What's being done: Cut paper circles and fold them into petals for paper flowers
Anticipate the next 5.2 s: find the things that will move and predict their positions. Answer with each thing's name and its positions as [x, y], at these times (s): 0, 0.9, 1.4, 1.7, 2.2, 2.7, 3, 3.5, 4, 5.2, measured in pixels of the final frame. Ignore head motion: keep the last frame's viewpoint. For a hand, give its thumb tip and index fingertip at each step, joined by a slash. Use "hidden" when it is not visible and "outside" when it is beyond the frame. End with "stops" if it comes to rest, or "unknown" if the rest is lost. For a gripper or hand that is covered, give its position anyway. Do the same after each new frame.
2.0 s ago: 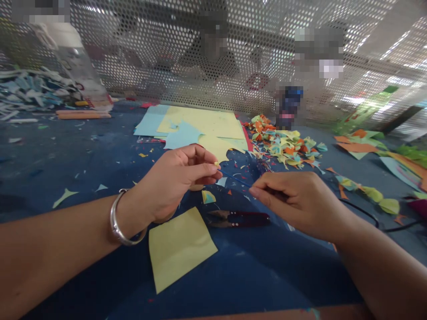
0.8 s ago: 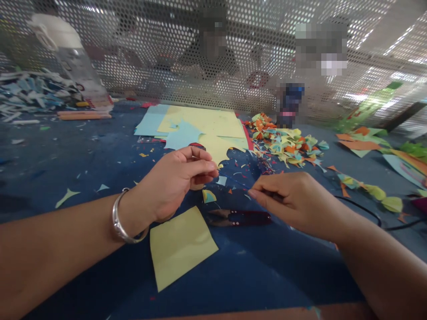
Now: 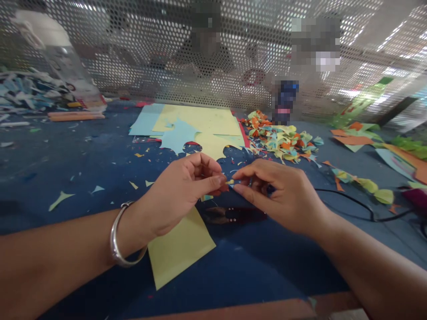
left hand: [230, 178]/[219, 174] [236, 198]/[226, 179] [234, 197]/[226, 186] [233, 192]/[225, 184] [240, 190]/[228, 181] [237, 189]/[230, 176] [236, 188]/[230, 176] [237, 188]/[229, 176] [236, 188]/[229, 177] [233, 185]/[218, 154]
right hand: [238, 186]/[234, 183] [236, 191]/[229, 192] [237, 191]/[230, 193] [239, 189]/[231, 189] [241, 186]/[232, 185] [239, 185]/[232, 188] [240, 185]/[235, 191] [240, 184]/[235, 192] [240, 185]/[234, 190] [238, 181]/[235, 188]

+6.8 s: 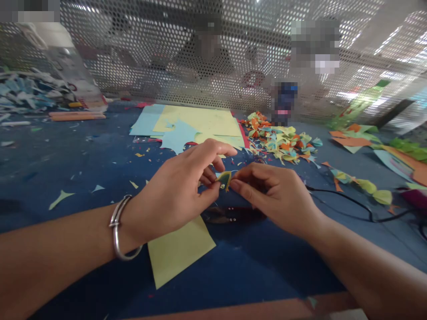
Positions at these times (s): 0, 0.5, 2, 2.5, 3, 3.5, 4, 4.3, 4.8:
folded yellow and blue paper petal: [225, 180] [225, 181] [233, 187] [229, 188] [226, 194] [221, 218] [232, 187] [236, 182] [236, 182]
left hand: [214, 186]/[233, 158] [212, 184]/[233, 153] [232, 187]/[229, 170] [220, 190]/[230, 176] [225, 191]/[226, 173] [224, 208]/[233, 192] [214, 178]/[221, 181] [213, 181]/[226, 181] [217, 184]/[226, 177]
right hand: [233, 184]/[233, 188] [228, 187]/[231, 188] [242, 188]/[235, 193] [240, 191]/[232, 194] [237, 194]/[228, 199] [232, 213]/[223, 215] [242, 190]/[239, 189] [245, 185]/[245, 184] [246, 185]/[244, 183]

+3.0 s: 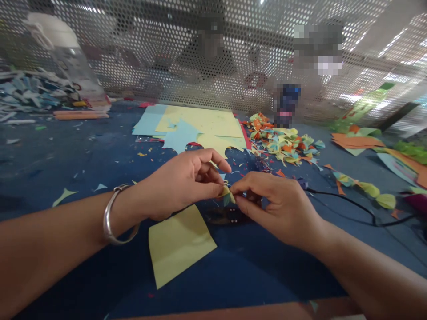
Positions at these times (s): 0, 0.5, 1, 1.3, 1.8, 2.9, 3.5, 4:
folded yellow and blue paper petal: [228, 195] [222, 219] [234, 188] [238, 183] [238, 183] [238, 186] [238, 187] [237, 191]
left hand: [227, 192]/[229, 174] [226, 210]/[235, 194] [216, 179]/[224, 182] [215, 182]/[228, 182] [220, 184]/[228, 178] [235, 195]/[226, 189] [234, 195]/[226, 193] [236, 192]/[228, 197]
right hand: [239, 196]/[230, 200] [234, 214]/[225, 216] [244, 191]/[242, 190] [247, 187]/[247, 185] [248, 187]/[246, 185] [247, 189]/[244, 188] [247, 191]/[243, 190] [245, 193]/[240, 194]

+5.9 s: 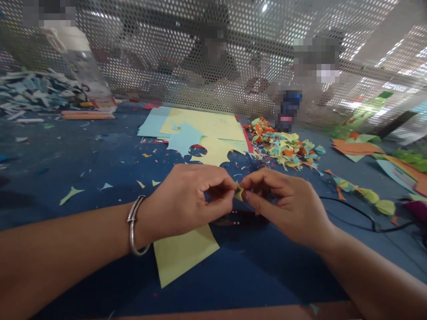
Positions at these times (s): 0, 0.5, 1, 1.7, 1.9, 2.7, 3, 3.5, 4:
folded yellow and blue paper petal: [239, 192] [236, 190] [236, 194] [235, 199] [234, 202] [232, 210] [230, 189] [219, 161] [219, 162]
dark blue hot glue gun: hidden hidden [274, 170] [274, 170] [274, 170] [274, 170] [274, 170] [278, 179] [280, 173]
left hand: [226, 195]/[231, 199] [223, 194]/[228, 195] [222, 198]/[228, 197] [221, 202]/[224, 203] [220, 205]/[224, 205] [221, 211]/[221, 210] [218, 188]/[222, 190] [220, 160]/[213, 163] [221, 160]/[214, 164]
right hand: [245, 194]/[242, 194] [244, 192]/[239, 193] [244, 195]/[236, 197] [243, 196]/[235, 204] [243, 199]/[236, 208] [237, 206]/[240, 221] [264, 181]/[255, 184] [288, 187]/[276, 174] [286, 183]/[277, 176]

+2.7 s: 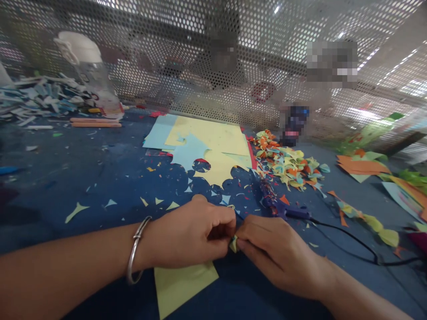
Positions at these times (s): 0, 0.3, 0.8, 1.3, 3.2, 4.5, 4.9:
folded yellow and blue paper petal: [234, 244] [234, 220] [224, 189] [224, 190] [231, 202] [231, 204] [226, 191]
dark blue hot glue gun: [281, 208] [281, 208] [282, 206] [284, 202] [296, 224] [297, 228] [300, 213]
left hand: [224, 243]/[224, 243] [221, 218]/[225, 221] [225, 189]/[217, 190] [226, 189]/[218, 190] [224, 205]/[224, 201] [225, 209]/[225, 203] [224, 196]/[218, 192]
right hand: [240, 242]/[242, 257] [268, 214]/[258, 214] [291, 213]/[279, 197] [289, 210]/[280, 200] [281, 230]/[285, 229] [284, 234]/[286, 235] [284, 220]/[290, 223]

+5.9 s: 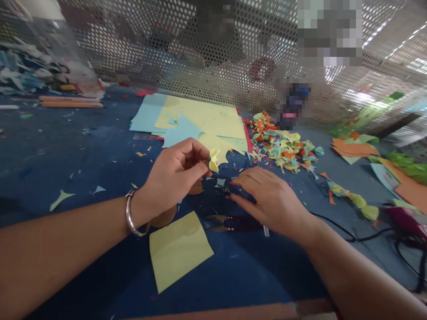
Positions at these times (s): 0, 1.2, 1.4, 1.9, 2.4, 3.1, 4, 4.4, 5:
small yellow paper strip: [227, 189] [231, 186] [229, 187] [230, 191] [231, 184] [233, 179] stops
folded yellow and blue paper petal: [213, 162] [224, 177] [225, 181] [226, 184] [225, 183] stops
left hand: [210, 164]/[208, 162] [215, 180]/[219, 182] [213, 183]/[218, 184] [213, 185]/[218, 187] [216, 187]/[220, 187] [219, 183]/[218, 187] [215, 183]/[213, 190] stops
right hand: [233, 194]/[232, 188] [237, 186]/[234, 191] [235, 187]/[234, 192] [233, 189]/[233, 194] [236, 186]/[233, 188] stops

